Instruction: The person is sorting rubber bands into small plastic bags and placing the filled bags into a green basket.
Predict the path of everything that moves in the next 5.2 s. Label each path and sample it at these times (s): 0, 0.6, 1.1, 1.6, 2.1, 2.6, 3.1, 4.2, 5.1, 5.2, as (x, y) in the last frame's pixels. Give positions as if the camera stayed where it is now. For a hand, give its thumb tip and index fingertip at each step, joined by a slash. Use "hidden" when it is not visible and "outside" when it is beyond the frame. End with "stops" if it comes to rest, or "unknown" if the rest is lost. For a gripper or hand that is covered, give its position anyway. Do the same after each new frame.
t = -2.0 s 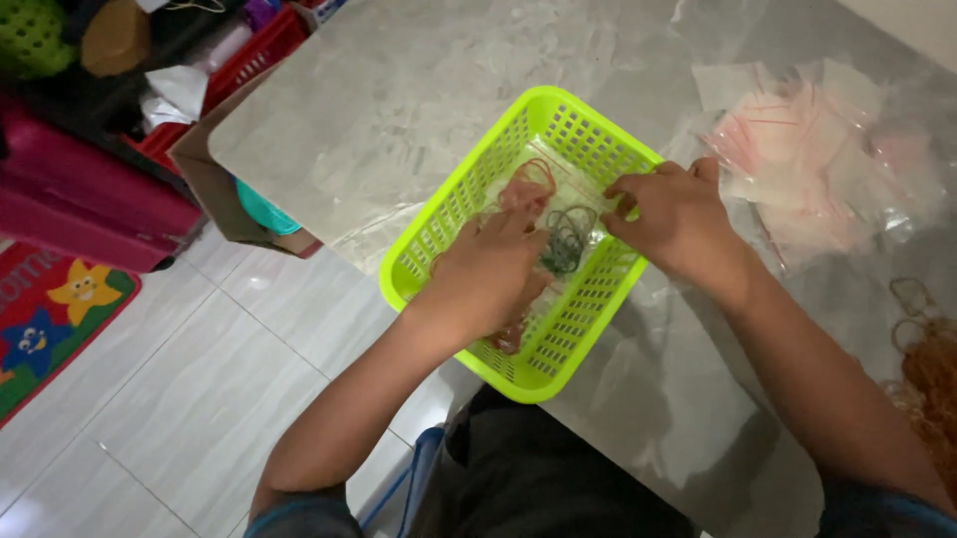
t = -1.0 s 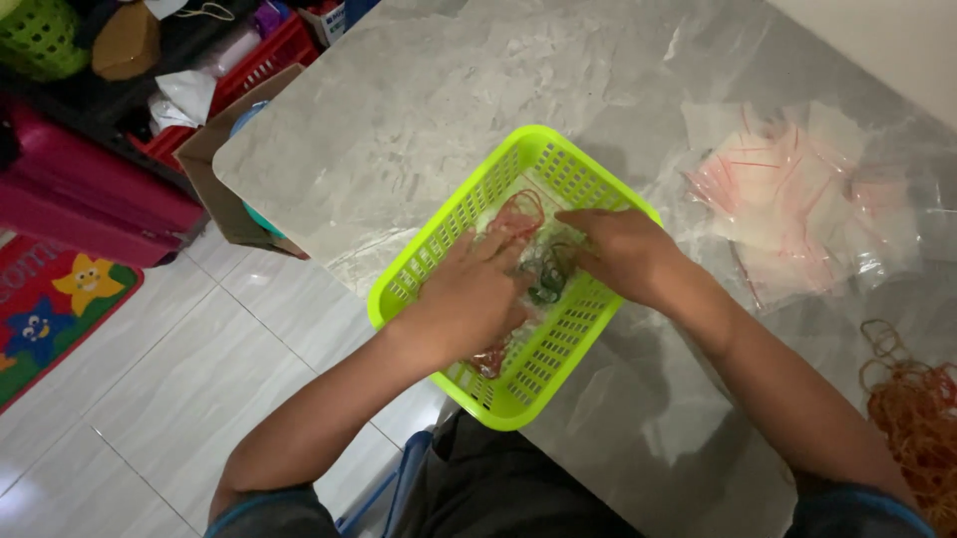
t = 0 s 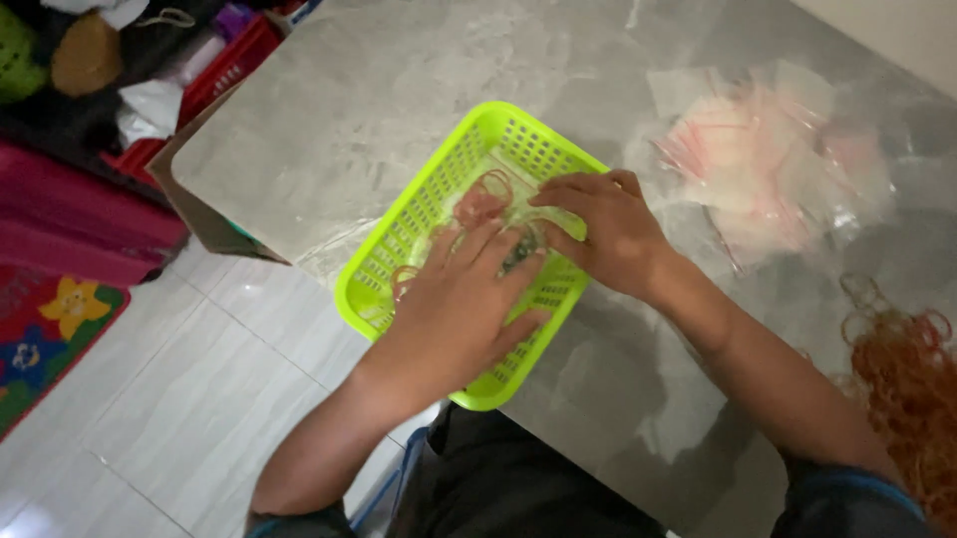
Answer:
small clear zip bag: hidden hidden hidden (781, 238) (785, 271) (792, 309) (777, 323) (779, 364) (792, 366) (788, 363)
left hand: (546, 313)/(542, 254) (660, 381)/(662, 332) (713, 359)/(708, 305) (766, 300)/(756, 243) (758, 290)/(765, 256) (783, 299)/(764, 314) (762, 306)/(746, 308) (804, 394)/(802, 379) (791, 396)/(793, 374) (785, 393)/(789, 369)
right hand: (546, 219)/(535, 197) (706, 233)/(710, 207) (749, 251)/(762, 232) (753, 256)/(755, 249) (813, 268)/(801, 265) (779, 351)/(790, 330) (792, 349)/(792, 340) (784, 361)/(787, 357) stops

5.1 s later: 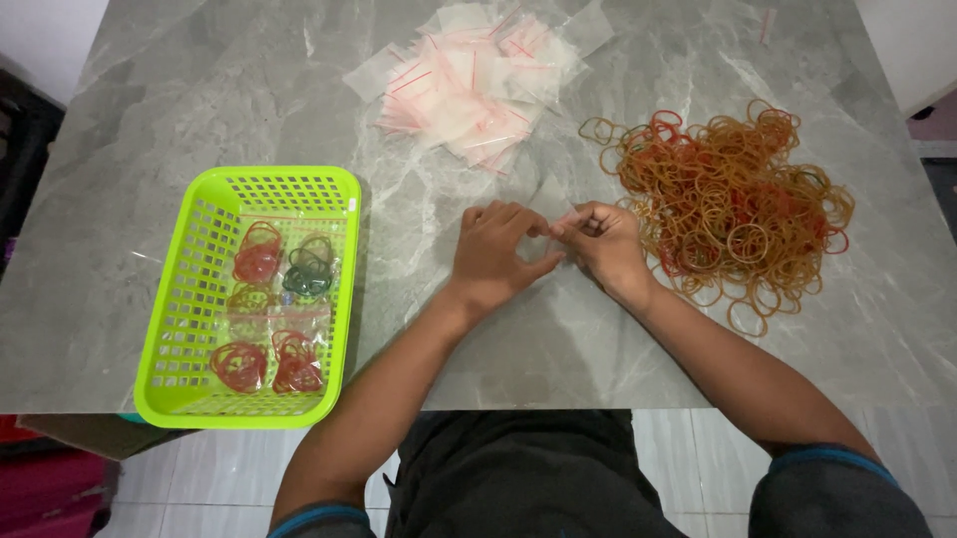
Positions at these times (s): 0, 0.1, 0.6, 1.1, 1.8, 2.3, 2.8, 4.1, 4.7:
left hand: (559, 251)/(546, 234) (557, 252)/(545, 232) (554, 248)/(552, 228) (545, 240)/(551, 221) (556, 238)/(545, 209) (536, 232)/(540, 201) (531, 239)/(525, 236) (533, 243)/(531, 218) (533, 232)/(531, 202)

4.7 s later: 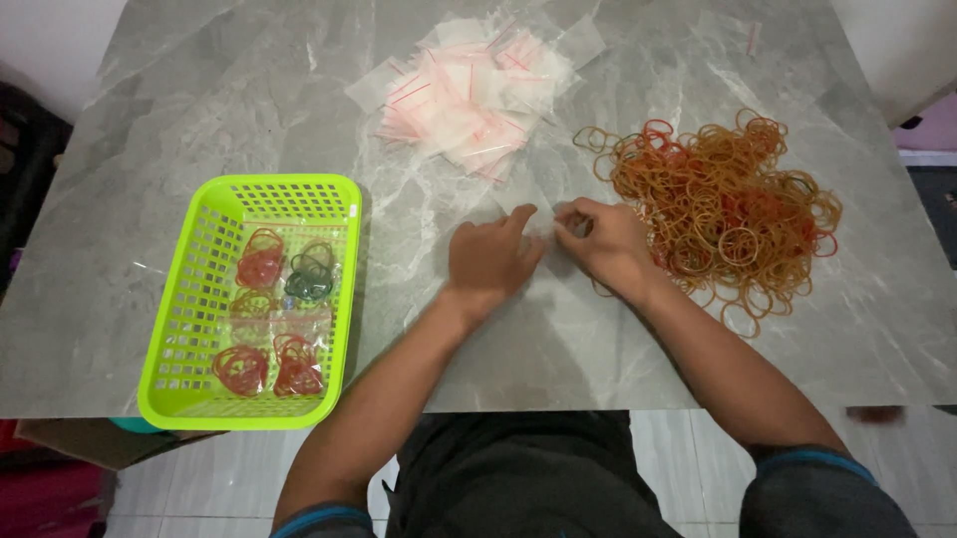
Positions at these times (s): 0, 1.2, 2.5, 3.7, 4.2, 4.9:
small clear zip bag: (546, 224) (553, 230) (592, 219) (572, 224) (573, 224) (555, 214)
left hand: (530, 238)/(528, 209) (552, 259)/(558, 204) (609, 194)/(622, 206) (563, 183)/(609, 205) (562, 184)/(610, 204) (542, 170)/(591, 181)
right hand: (556, 227)/(562, 223) (551, 235)/(555, 244) (668, 203)/(672, 196) (647, 197)/(654, 189) (658, 171)/(655, 170) (613, 195)/(607, 189)

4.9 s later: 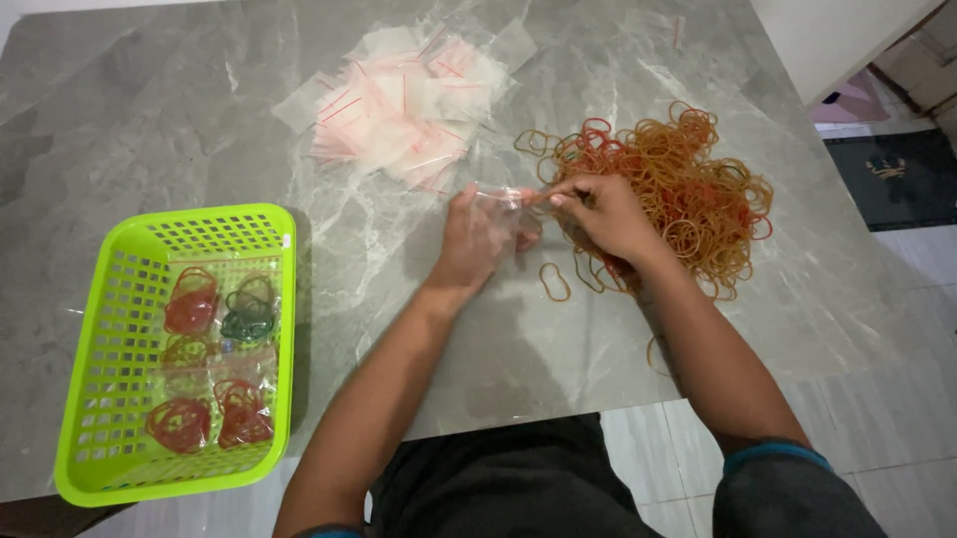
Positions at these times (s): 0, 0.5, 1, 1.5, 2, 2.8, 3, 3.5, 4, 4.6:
small clear zip bag: (495, 226) (498, 234) (492, 232) (491, 233) (491, 234) (490, 235) (493, 236) (495, 234) (499, 230) (513, 239)
tan rubber band: (544, 202) (548, 203) (542, 213) (545, 211) (543, 212) (543, 222) (541, 222) (549, 209) (535, 248) (540, 205)
left hand: (476, 183)/(528, 189) (478, 187)/(536, 203) (471, 186)/(530, 200) (469, 189)/(529, 202) (467, 187)/(527, 200) (471, 188)/(530, 203) (475, 188)/(532, 204) (472, 187)/(532, 204) (492, 194)/(541, 209) (535, 216)/(557, 233)
right hand: (551, 201)/(545, 195) (561, 192)/(558, 175) (562, 213)/(555, 188) (563, 213)/(560, 189) (565, 224)/(558, 199) (561, 237)/(549, 213) (550, 231)/(549, 221) (575, 181)/(564, 186) (543, 253)/(537, 260) (535, 217)/(535, 221)

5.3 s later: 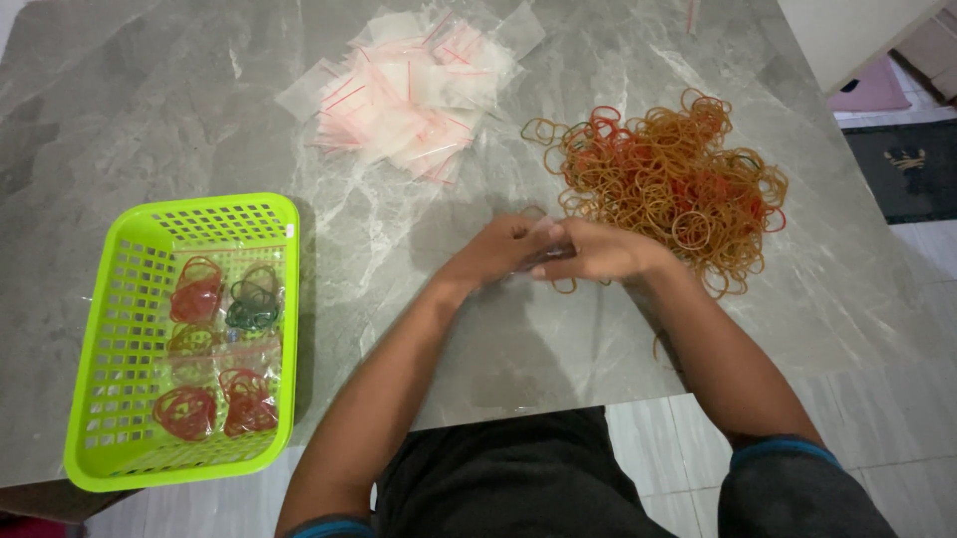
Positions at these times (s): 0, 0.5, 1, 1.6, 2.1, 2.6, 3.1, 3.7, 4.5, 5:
small clear zip bag: (526, 247) (525, 247) (526, 214) (536, 198) (535, 198) (536, 197) (529, 227) (530, 234) (516, 224) (510, 220)
tan rubber band: hidden hidden (520, 229) (526, 222) (525, 221) (527, 220) (526, 244) (524, 249) (507, 240) (501, 238)
tan rubber band: hidden hidden hidden hidden hidden hidden hidden hidden (572, 216) (555, 208)
left hand: (562, 224)/(546, 255) (561, 223)/(553, 255) (485, 170)/(533, 173) (533, 207)/(534, 208) (535, 200)/(533, 209) (534, 196)/(531, 211) (489, 177)/(542, 193) (515, 189)/(560, 225) (492, 180)/(556, 201) (479, 175)/(550, 191)
right hand: (530, 273)/(532, 273) (526, 276)/(529, 274) (554, 195)/(552, 186) (565, 178)/(562, 171) (564, 176)/(564, 169) (567, 171)/(565, 165) (556, 200)/(550, 193) (551, 217)/(547, 203) (567, 221)/(576, 220) (569, 205)/(563, 201)

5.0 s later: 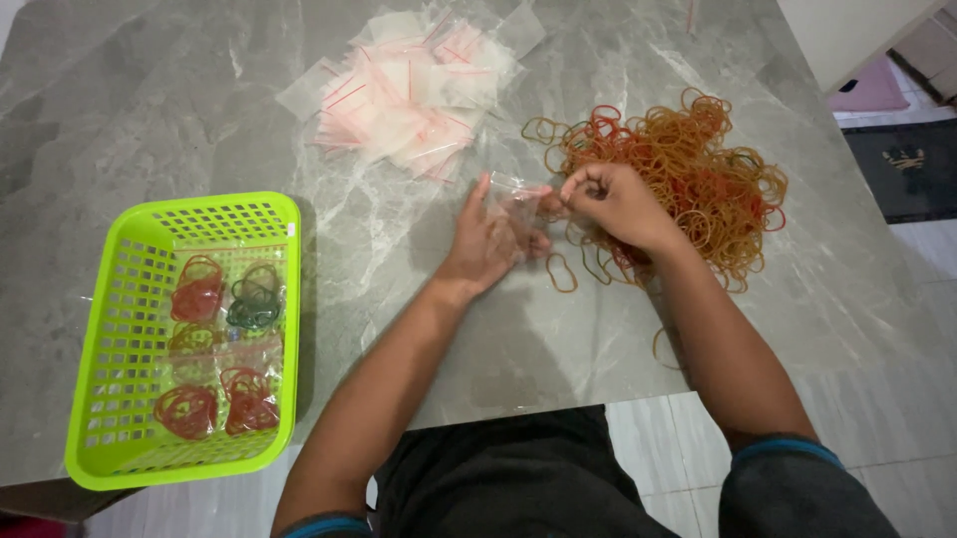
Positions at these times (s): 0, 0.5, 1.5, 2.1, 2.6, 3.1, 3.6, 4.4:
small clear zip bag: (511, 218) (510, 220) (510, 219) (525, 234) (534, 238) (539, 247) (527, 239) (518, 220)
tan rubber band: (556, 206) (557, 209) (546, 235) (559, 198) (551, 225) hidden hidden (519, 225)
left hand: (481, 173)/(551, 189) (478, 175)/(551, 191) (482, 177)/(553, 194) (537, 193)/(571, 222) (541, 199)/(567, 235) (556, 219)/(551, 257) (546, 203)/(562, 239) (491, 176)/(554, 196)
right hand: (571, 203)/(564, 200) (566, 196)/(562, 190) (553, 239)/(554, 242) (552, 214)/(550, 213) (550, 222)/(571, 251) (539, 272)/(571, 279) (539, 246)/(550, 261) (585, 230)/(576, 219)

